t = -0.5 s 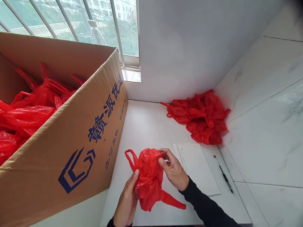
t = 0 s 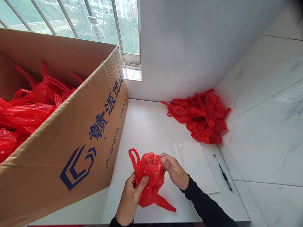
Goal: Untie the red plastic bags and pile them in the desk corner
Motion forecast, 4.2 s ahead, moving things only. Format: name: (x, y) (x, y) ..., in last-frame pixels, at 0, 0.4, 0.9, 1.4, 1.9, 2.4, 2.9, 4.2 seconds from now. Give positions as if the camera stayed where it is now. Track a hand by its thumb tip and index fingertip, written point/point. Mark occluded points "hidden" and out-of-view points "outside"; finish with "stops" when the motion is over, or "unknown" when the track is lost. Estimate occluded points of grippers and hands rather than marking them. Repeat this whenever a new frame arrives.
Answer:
red plastic bag: (150, 177) (150, 183) (149, 178) (149, 170) (147, 172) (146, 169) (149, 169) (149, 162)
left hand: (149, 175)/(151, 170) (145, 170)/(149, 167) (146, 173)/(149, 172) (144, 173)/(144, 161) (139, 169)/(140, 161) (147, 177)/(140, 159) (151, 180)/(147, 165) (149, 179)/(140, 159)
right hand: (159, 160)/(156, 164) (159, 161)/(156, 165) (159, 164)/(154, 152) (160, 162)/(159, 147) (157, 165)/(151, 161) (156, 166)/(151, 160) (159, 163)/(153, 161) (153, 171)/(152, 158)

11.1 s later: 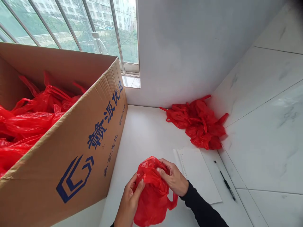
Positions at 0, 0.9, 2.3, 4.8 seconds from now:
red plastic bag: (152, 190) (150, 188) (152, 182) (24, 124)
right hand: (157, 168)/(153, 170) (156, 169)/(156, 173) (161, 169)/(159, 169) (157, 160)/(155, 159)

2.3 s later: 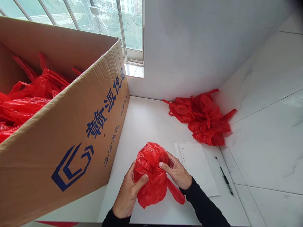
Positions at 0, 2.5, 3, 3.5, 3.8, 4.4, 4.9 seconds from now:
red plastic bag: (151, 173) (15, 107) stops
red plastic bag: (180, 110) (180, 110) (180, 105) (179, 111) (143, 164) (146, 178) (151, 181)
right hand: (161, 162)/(159, 162) (157, 152)/(155, 152) (189, 106)/(191, 102) (189, 109)/(188, 105) (157, 187)/(152, 178) (154, 161)/(152, 155) (153, 157)/(151, 160)

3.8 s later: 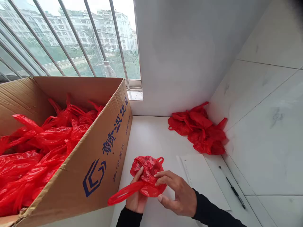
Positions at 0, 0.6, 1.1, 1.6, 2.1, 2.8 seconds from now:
red plastic bag: (148, 175) (152, 188) (156, 190) (154, 179) (155, 179) (152, 176)
left hand: (141, 172)/(144, 165) (153, 179)/(154, 173) (156, 180)/(156, 171) (149, 179)/(147, 166) (153, 180)/(152, 169) (151, 182)/(144, 165)
right hand: (162, 196)/(157, 187) (158, 172)/(156, 167) (156, 169)/(156, 172) (160, 170)/(160, 173) (160, 170)/(159, 172) (164, 169)/(159, 166)

